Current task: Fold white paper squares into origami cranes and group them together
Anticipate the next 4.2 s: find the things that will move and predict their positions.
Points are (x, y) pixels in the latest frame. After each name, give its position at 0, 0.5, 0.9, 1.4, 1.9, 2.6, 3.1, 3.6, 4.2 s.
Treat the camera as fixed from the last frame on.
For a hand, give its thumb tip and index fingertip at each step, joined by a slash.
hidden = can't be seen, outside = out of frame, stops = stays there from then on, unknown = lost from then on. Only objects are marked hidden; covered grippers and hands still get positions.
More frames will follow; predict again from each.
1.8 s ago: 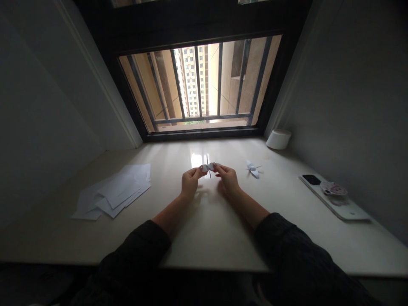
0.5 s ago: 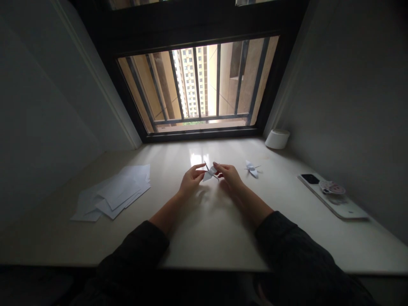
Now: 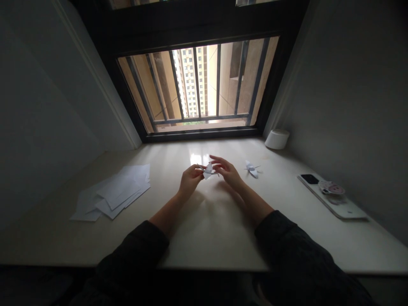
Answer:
white origami crane: (208, 172) (210, 174) (211, 175) (210, 175) (209, 172) (204, 171) (205, 170) (205, 172) (201, 168)
left hand: (208, 175)/(206, 170) (209, 175)/(207, 171) (211, 176)/(207, 172) (211, 176)/(207, 172) (208, 173)/(204, 170) (202, 172)/(203, 165) (202, 171)/(203, 165) (205, 174)/(205, 166) (202, 169)/(199, 162)
right hand: (213, 166)/(209, 159) (211, 171)/(207, 165) (213, 169)/(209, 169) (214, 171)/(214, 176) (211, 172)/(209, 179) (205, 173)/(204, 180) (203, 176)/(203, 180) (202, 180)/(202, 178) (207, 178)/(211, 179)

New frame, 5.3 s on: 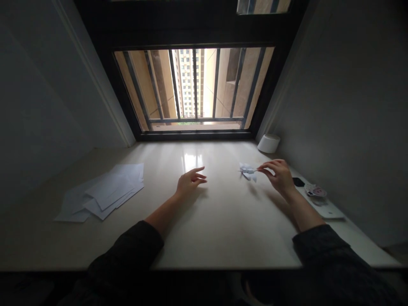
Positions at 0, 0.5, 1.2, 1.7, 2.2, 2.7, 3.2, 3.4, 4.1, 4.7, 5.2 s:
white origami crane: (248, 171) (250, 179) (250, 175) (250, 175) (250, 174) (249, 177) stops
white paper square: (113, 187) (113, 187) (113, 187) (113, 187) (113, 187) (113, 187) (113, 187) (113, 187) (109, 188) (186, 159) (197, 168)
left hand: (206, 180)/(204, 168) (207, 181)/(206, 170) (207, 181)/(206, 171) (206, 180)/(206, 171) (207, 180)/(206, 171) (207, 180)/(206, 171) (201, 173)/(202, 173) (198, 173)/(198, 174) (124, 181)/(99, 179) (190, 156)/(185, 153) (201, 166)/(199, 165)
right hand: (258, 169)/(258, 168) (257, 176)/(258, 176) (257, 170)/(258, 170) (257, 170)/(258, 170) (256, 172)/(258, 172) (255, 174)/(257, 173) (226, 166)/(227, 168) (201, 177)/(200, 177) (198, 186)/(195, 182) (196, 177)/(198, 170) (206, 168)/(205, 169)

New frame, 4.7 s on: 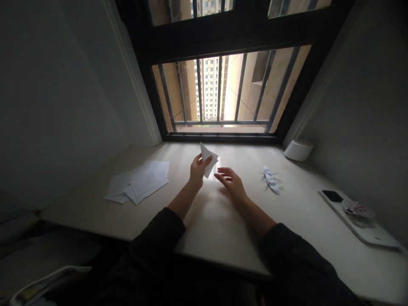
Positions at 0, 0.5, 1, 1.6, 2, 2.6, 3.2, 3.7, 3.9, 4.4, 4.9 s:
white paper square: (208, 159) (218, 167) (224, 169) (224, 171) (224, 173) (223, 174) (227, 170) (225, 169) (224, 168) (223, 169) (226, 166)
left hand: (211, 156)/(206, 153) (222, 166)/(220, 165) (220, 165)/(219, 161) (222, 167)/(222, 163) (222, 168)/(221, 163) (221, 169)/(220, 167) (221, 168)/(220, 169) (219, 166)/(219, 169) (219, 165)/(218, 168) (218, 165)/(217, 169) (221, 165)/(219, 163)
right hand: (216, 176)/(218, 170) (226, 169)/(225, 169) (232, 167)/(230, 164) (230, 168)/(227, 164) (231, 168)/(227, 165) (228, 169)/(234, 159) (224, 170)/(222, 171) (222, 171)/(222, 174) (224, 171)/(223, 175) (224, 172)/(224, 177) (226, 170)/(229, 177)

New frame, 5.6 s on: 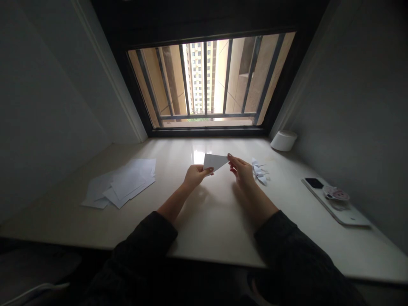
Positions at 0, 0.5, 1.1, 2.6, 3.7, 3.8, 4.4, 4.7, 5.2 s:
white paper square: (214, 162) (212, 161) (214, 157) (204, 163) (210, 161) (209, 161) (217, 167) (218, 165) (211, 159)
left hand: (214, 169)/(213, 170) (210, 167)/(209, 170) (207, 164)/(198, 152) (189, 151)/(190, 152) (206, 161)/(207, 158) (205, 161)/(207, 160) (209, 162)/(209, 161) (213, 171)/(214, 168) (200, 159)/(200, 156)
right hand: (230, 155)/(229, 159) (228, 156)/(228, 153) (216, 165)/(217, 170) (204, 175)/(204, 178) (209, 172)/(209, 171) (211, 170)/(212, 159) (225, 166)/(216, 160) (228, 164)/(221, 158) (221, 162)/(219, 156)

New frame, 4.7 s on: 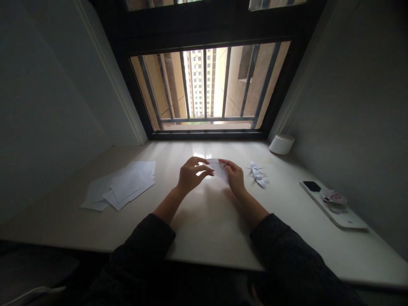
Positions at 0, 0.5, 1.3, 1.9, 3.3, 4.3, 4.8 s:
white paper square: (217, 168) (210, 162) (210, 161) (211, 158) (209, 168) (207, 174) (212, 170)
left hand: (212, 174)/(213, 171) (200, 162)/(199, 159) (198, 162)/(196, 164) (198, 160)/(198, 161) (209, 166)/(206, 160) (208, 167)/(206, 166) (207, 164)/(206, 163)
right hand: (227, 167)/(220, 161) (220, 165)/(218, 159) (223, 162)/(221, 166) (223, 161)/(221, 166) (214, 169)/(214, 160) (213, 171)/(214, 162) (212, 169)/(213, 174)

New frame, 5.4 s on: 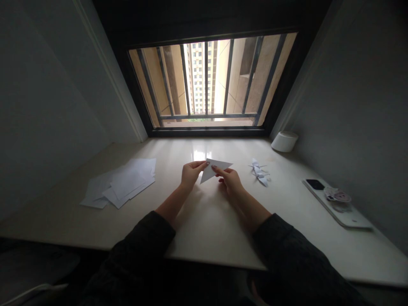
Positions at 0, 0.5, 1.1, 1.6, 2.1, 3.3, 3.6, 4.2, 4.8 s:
white paper square: (214, 168) (216, 168) (209, 164) (210, 164) (215, 159) (210, 160) (210, 159) (215, 156) (211, 158)
left hand: (209, 163)/(208, 162) (210, 163)/(209, 163) (201, 158)/(201, 159) (204, 158)/(204, 160) (213, 169)/(210, 171) (207, 167)/(205, 169) (207, 167)/(204, 169) (206, 163)/(199, 153) (206, 161)/(206, 161)
right hand: (214, 166)/(216, 172) (213, 166)/(213, 170) (210, 168)/(210, 172) (211, 168)/(212, 173) (216, 165)/(216, 170) (226, 158)/(223, 164) (229, 157)/(223, 163) (217, 165)/(217, 171) (212, 168)/(211, 173)

